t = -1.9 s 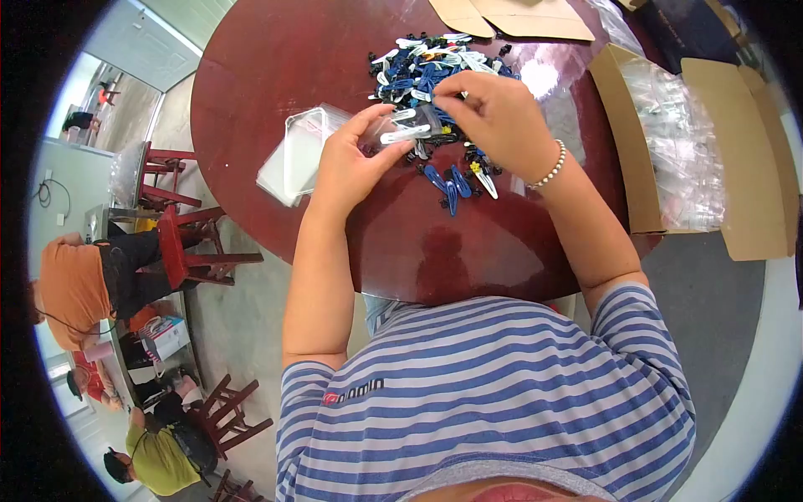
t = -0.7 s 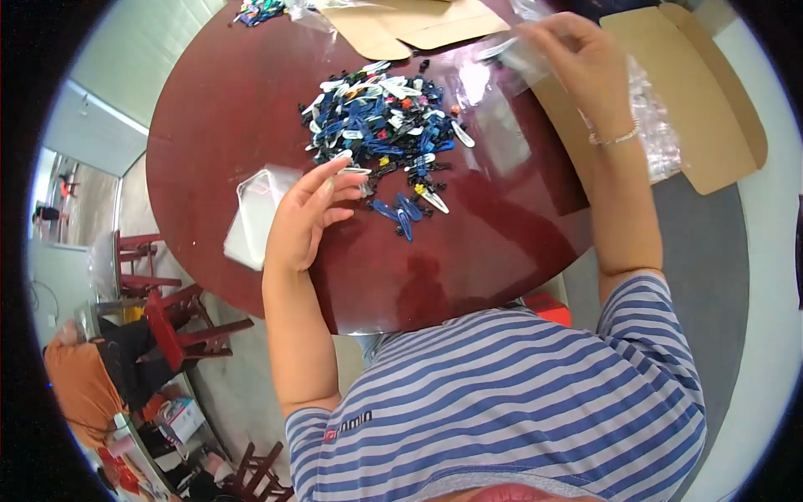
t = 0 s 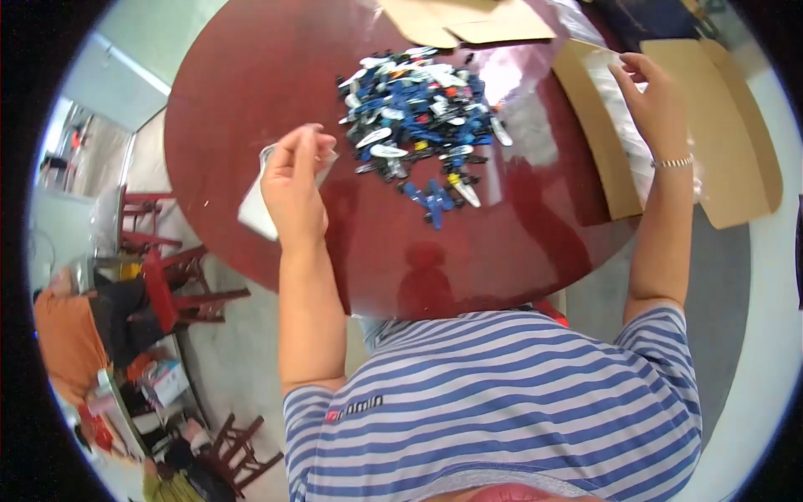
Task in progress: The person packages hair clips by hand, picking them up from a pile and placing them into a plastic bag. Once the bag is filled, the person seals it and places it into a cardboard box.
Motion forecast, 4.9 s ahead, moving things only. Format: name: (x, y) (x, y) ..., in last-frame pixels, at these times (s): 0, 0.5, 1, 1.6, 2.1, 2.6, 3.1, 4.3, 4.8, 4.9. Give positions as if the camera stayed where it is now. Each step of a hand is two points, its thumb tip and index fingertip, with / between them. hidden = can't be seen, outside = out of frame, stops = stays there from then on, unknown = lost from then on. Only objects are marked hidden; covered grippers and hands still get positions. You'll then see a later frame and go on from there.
small clear plastic bag: hidden hidden (293, 158) (356, 154) (368, 148) (361, 167) (374, 166) stops
left hand: (301, 142)/(312, 134) (233, 164)/(241, 153) (244, 157)/(251, 150) (322, 150)/(342, 144) (358, 165)/(365, 164) (373, 174)/(379, 164) (378, 190)/(378, 144) (374, 178)/(363, 155) (380, 181)/(369, 156) (380, 181)/(370, 157)
right hand: (603, 69)/(614, 61) (327, 190)/(309, 177) (314, 189)/(315, 186) (392, 136)/(396, 136) (412, 125)/(378, 108) (377, 166)/(373, 162) (389, 194)/(372, 188) (475, 153)/(460, 139) (452, 189)/(437, 174) (450, 186)/(439, 172)

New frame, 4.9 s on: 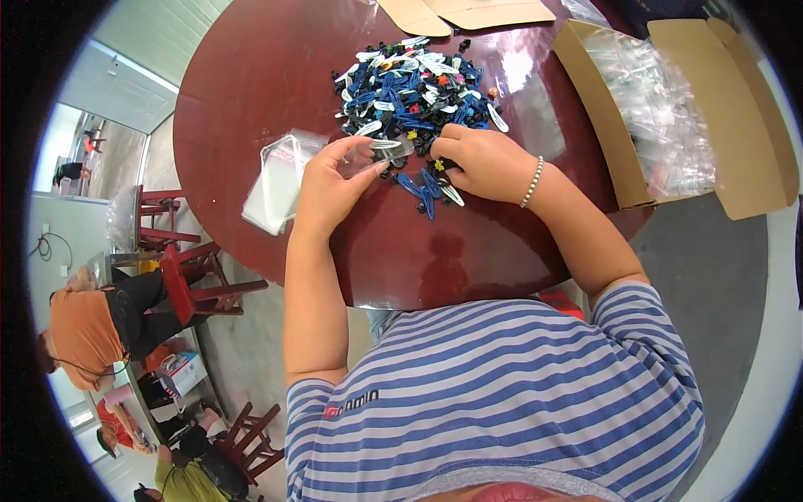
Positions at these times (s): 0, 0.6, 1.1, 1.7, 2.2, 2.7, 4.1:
small clear plastic bag: (379, 152) (389, 167) (392, 169) (390, 166) (382, 161) (347, 133) (383, 169)
small yellow flower hair clip: (439, 164) (439, 164) (439, 164) (435, 149) (393, 160) hidden (378, 173)
blue snap hair clip: (428, 202) (428, 202) (428, 202) (428, 202) (428, 202) (425, 196) (394, 168)
left hand: (381, 169)/(370, 145) (388, 175)/(380, 145) (391, 180)/(382, 144) (387, 177)/(379, 142) (384, 175)/(376, 139) (356, 146)/(349, 126) (399, 182)/(394, 139)
right hand: (453, 173)/(440, 158) (430, 162)/(418, 146) (448, 139)/(442, 132) (440, 155)/(437, 148) (444, 148)/(445, 140) (435, 210)/(428, 180) (414, 169)/(403, 158)

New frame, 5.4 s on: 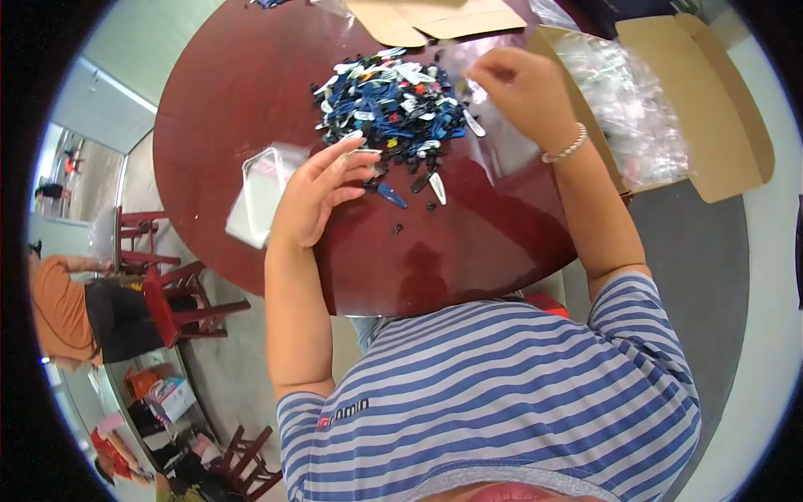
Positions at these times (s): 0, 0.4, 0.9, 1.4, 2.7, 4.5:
small clear plastic bag: (462, 69) (585, 58) (592, 87) hidden hidden hidden
small clear plastic bag: hidden hidden hidden hidden (278, 162) (372, 170)
small yellow flower hair clip: (469, 85) (574, 62) hidden hidden hidden hidden
left hand: (341, 156)/(362, 141) (361, 173)/(369, 150) (363, 174)/(367, 152) (320, 149)/(324, 142) (282, 202)/(254, 202) (356, 161)/(357, 160)
right hand: (467, 73)/(476, 71) (602, 44)/(605, 53) (602, 85)/(608, 89) (518, 93)/(521, 59) (298, 183)/(286, 183) (376, 155)/(376, 145)

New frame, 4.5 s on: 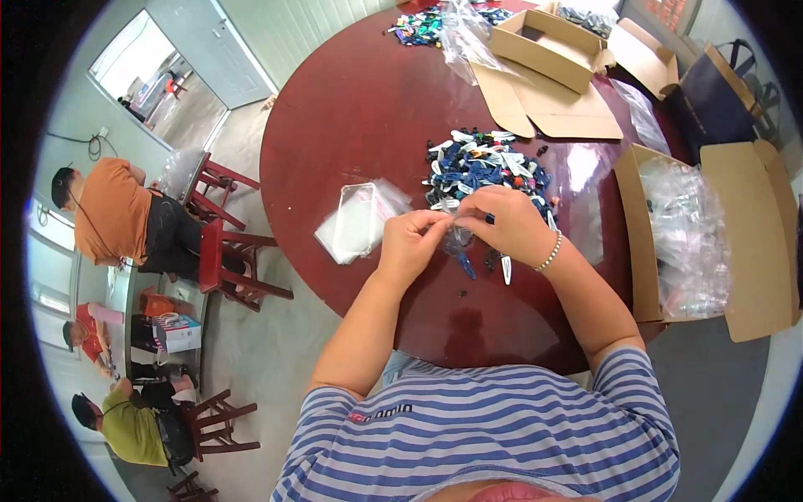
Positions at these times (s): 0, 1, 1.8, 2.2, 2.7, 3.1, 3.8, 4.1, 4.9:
small clear plastic bag: (457, 235) (440, 213) (446, 219) (434, 219) (433, 221) (434, 222) (434, 211) (440, 215) (449, 222)
left hand: (446, 222)/(447, 220) (430, 216)/(435, 182) (441, 235)/(438, 208) (433, 230)/(430, 208) (435, 233)/(433, 213) (436, 233)/(435, 213) (432, 223)/(427, 202) (439, 229)/(433, 208) (445, 235)/(440, 211)
right hand: (464, 224)/(467, 216) (462, 240)/(447, 229) (443, 422)/(425, 419) outside (311, 493)/(295, 486) (308, 479)/(290, 474) (502, 160)/(490, 153) (539, 153)/(545, 147) (528, 143)/(532, 135)

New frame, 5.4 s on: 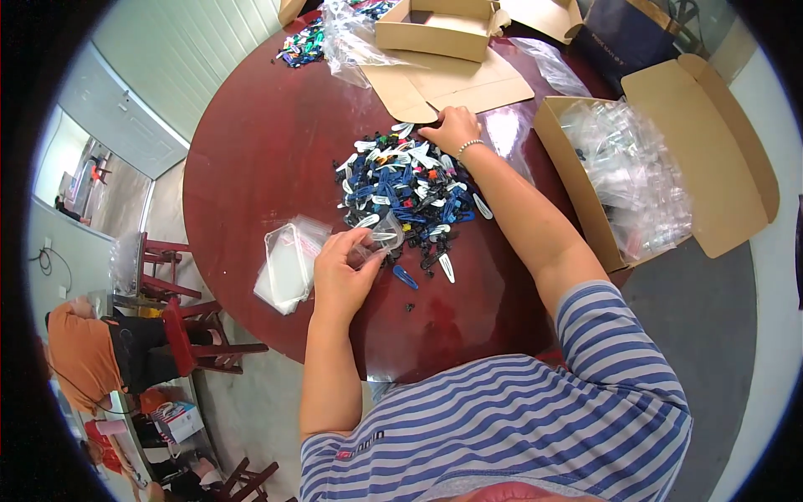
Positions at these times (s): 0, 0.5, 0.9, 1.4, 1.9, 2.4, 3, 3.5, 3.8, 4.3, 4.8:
small clear plastic bag: (378, 240) (375, 237) (376, 230) (365, 222) (376, 229) (377, 234) (392, 241) (399, 248) (399, 244) (387, 235) (387, 237)
left hand: (378, 252)/(366, 232) (378, 250)/(364, 229) (374, 245)/(362, 226) (369, 239)/(355, 227) (377, 245)/(361, 228) (380, 250)/(366, 229) (387, 255)/(375, 234) (390, 260)/(384, 231) (391, 259)/(383, 230) (385, 252)/(371, 225) (385, 254)/(372, 229)
right hand: (417, 136)/(438, 123) (432, 131)/(433, 129) (450, 163)/(448, 163) (415, 222)/(404, 218) (466, 221)/(459, 204) (451, 226)/(444, 215) (442, 220)/(435, 208) (429, 237)/(417, 227) (435, 224)/(427, 213) (436, 284)/(424, 274) (436, 254)/(433, 249)

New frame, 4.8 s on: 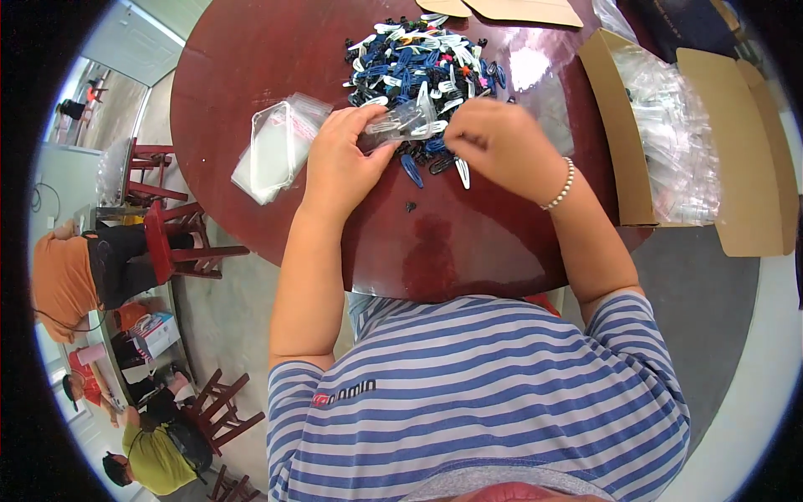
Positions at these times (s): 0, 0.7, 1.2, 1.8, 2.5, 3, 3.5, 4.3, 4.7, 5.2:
small clear plastic bag: (397, 124) (360, 97) (380, 104) (388, 111) (390, 113) (411, 132) (326, 102) (566, 61) (637, 85) hidden
left hand: (391, 143)/(381, 112) (376, 118)/(360, 97) (385, 127)/(367, 101) (388, 131)/(372, 105) (390, 133)/(374, 106) (397, 145)/(392, 110) (363, 117)/(365, 85) (411, 163)/(420, 131) (416, 169)/(425, 136) (415, 178)/(426, 145)
right hand: (453, 151)/(450, 144) (459, 168)/(454, 162) (488, 134)/(493, 126) (478, 140)/(485, 129) (486, 144)/(485, 133) (469, 134)/(456, 119) (465, 110)/(457, 96) (592, 55)/(592, 47) (645, 83)/(654, 72) (625, 129)/(618, 88)

